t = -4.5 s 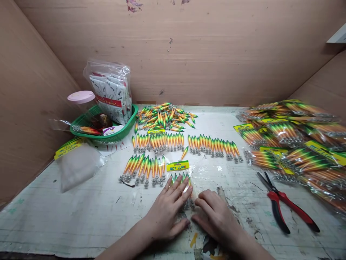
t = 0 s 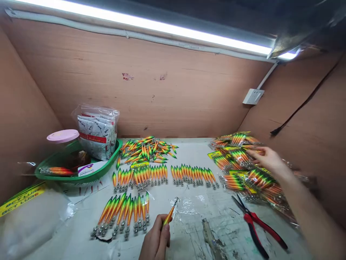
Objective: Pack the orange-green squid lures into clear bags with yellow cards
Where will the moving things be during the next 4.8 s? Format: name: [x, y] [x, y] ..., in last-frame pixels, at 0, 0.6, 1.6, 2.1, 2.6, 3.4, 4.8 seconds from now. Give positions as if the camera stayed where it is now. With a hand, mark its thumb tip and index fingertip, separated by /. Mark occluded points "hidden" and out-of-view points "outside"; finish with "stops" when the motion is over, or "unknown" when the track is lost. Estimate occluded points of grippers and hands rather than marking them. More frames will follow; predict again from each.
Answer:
clear lure bag with yellow card: [141, 176] [141, 176] [139, 175] [173, 211] [175, 216] [172, 215] [179, 238]
orange-green squid lure: [170, 215] [179, 219] hidden hidden hidden hidden hidden
left hand: [168, 221]/[171, 222] [178, 230]/[176, 224] [135, 181]/[133, 184] [165, 226]/[161, 239] [175, 249]/[175, 217] [166, 254]/[162, 235] outside
right hand: [241, 145]/[244, 149] [177, 217]/[178, 222] [149, 176]/[153, 179] [191, 235]/[193, 241] [195, 248]/[189, 242] unknown

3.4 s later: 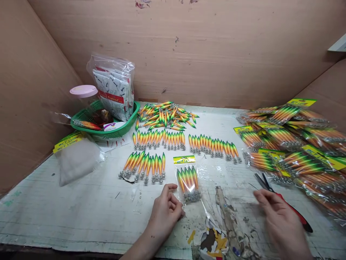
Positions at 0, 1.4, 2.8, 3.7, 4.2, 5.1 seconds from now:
clear lure bag with yellow card: [187, 179] [193, 199] [192, 194] [330, 115] hidden hidden
clear lure bag with yellow card: [77, 158] [77, 158] hidden hidden [76, 159] [151, 144]
left hand: [178, 205]/[175, 191] [183, 236]/[189, 237] [183, 201]/[180, 211] unknown

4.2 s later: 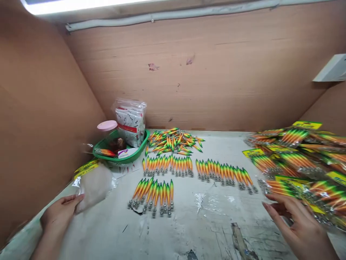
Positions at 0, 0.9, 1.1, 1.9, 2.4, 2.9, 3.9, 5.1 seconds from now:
clear lure bag with yellow card: [93, 185] [155, 172] [151, 173] [150, 178] [157, 182] [160, 182] [148, 182] [137, 179]
orange-green squid lure: [171, 191] [171, 191] [171, 191] [180, 188] [166, 196] [165, 187] [149, 183] [138, 180]
orange-green squid lure: hidden hidden hidden hidden hidden hidden [168, 195] [140, 175]
left hand: [88, 199]/[77, 201] [157, 177]/[154, 174] [153, 177]/[150, 171] [154, 179]/[150, 175] [159, 183]/[156, 179] [155, 179]/[166, 176] [146, 177]/[155, 172] [139, 172]/[148, 165]
right hand: [269, 207]/[269, 199] [180, 192]/[176, 188] [179, 211]/[174, 206] [183, 206]/[179, 204] [177, 220]/[168, 219] [185, 201]/[175, 195] [177, 212]/[172, 212] [170, 208]/[166, 204]

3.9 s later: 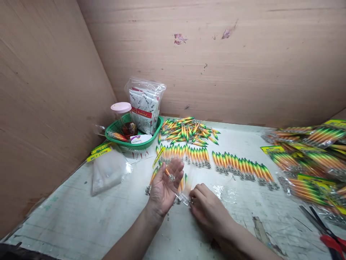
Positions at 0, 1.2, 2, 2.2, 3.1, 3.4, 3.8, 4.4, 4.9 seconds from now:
clear lure bag with yellow card: [170, 171] [160, 167] [171, 174] [175, 176] [158, 167] [163, 172] [170, 174] [175, 173] [157, 166]
orange-green squid lure: [167, 172] [156, 168] hidden hidden hidden hidden hidden hidden hidden
orange-green squid lure: [187, 185] [159, 163] hidden hidden hidden hidden hidden hidden hidden
orange-green squid lure: hidden hidden [226, 188] [207, 180] [158, 162] [163, 165] [171, 168] hidden hidden
orange-green squid lure: hidden hidden hidden hidden hidden [206, 184] [191, 180] [180, 167] [159, 162]
left hand: [165, 165]/[174, 161] [159, 160]/[166, 154] [171, 166]/[177, 162] [175, 169]/[182, 164] [161, 160]/[163, 155] [165, 163]/[168, 158] [175, 168]/[178, 162] [180, 171]/[184, 166] [161, 161]/[164, 157]
right hand: [196, 203]/[192, 202] [189, 198]/[186, 193] [234, 219]/[232, 207] unknown

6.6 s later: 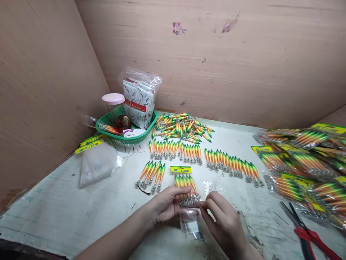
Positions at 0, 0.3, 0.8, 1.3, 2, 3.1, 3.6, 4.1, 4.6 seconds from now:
clear lure bag with yellow card: [185, 191] [186, 194] [186, 192] [185, 194] [189, 203] [200, 197] outside hidden hidden
clear lure bag with yellow card: [96, 161] [96, 161] [96, 161] [96, 161] [96, 161] hidden hidden [101, 154] [140, 175]
orange-green squid lure: [193, 184] [194, 188] [194, 191] [193, 191] [197, 202] [211, 194] hidden hidden hidden
left hand: [191, 191]/[194, 189] [193, 226]/[183, 201] [183, 223]/[172, 202] [177, 225]/[171, 204] [179, 234]/[181, 241] unknown
right hand: [205, 204]/[202, 211] [203, 210]/[205, 221] [183, 232]/[184, 235] [254, 205]/[250, 205] [217, 244]/[208, 243] [223, 213]/[220, 210] outside [225, 206]/[218, 194] [178, 187]/[176, 191]

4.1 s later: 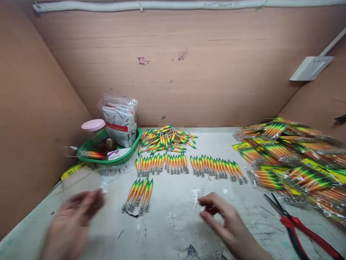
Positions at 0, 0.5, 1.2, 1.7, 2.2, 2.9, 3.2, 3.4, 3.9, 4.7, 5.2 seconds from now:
clear lure bag with yellow card: [82, 184] [127, 197] [145, 185] [157, 180] [167, 177] [160, 185] [162, 187] [143, 178] [142, 182] [155, 181] [133, 174]
orange-green squid lure: hidden hidden [170, 207] [180, 204] [163, 182] [152, 184] [155, 190] [136, 178] [133, 180] [146, 183] [125, 178]
orange-green squid lure: hidden hidden hidden hidden hidden hidden hidden hidden [168, 192] [147, 178] [128, 171]
left hand: [110, 194]/[103, 198] [127, 198]/[121, 192] [141, 181]/[142, 181] [161, 183]/[161, 185] [162, 185]/[171, 177] [155, 187]/[170, 177] [156, 184]/[169, 179] [143, 177]/[149, 168] [134, 173]/[143, 167] [153, 179]/[159, 174] [124, 171]/[131, 162]
right hand: [204, 212]/[199, 201] [159, 203]/[160, 207] [187, 230]/[183, 223] [199, 229]/[191, 225] [182, 206]/[171, 194] [177, 191]/[171, 187] [174, 190]/[166, 190] [171, 184]/[168, 180] [178, 216]/[172, 210] [166, 186]/[160, 185] [136, 211]/[133, 194]

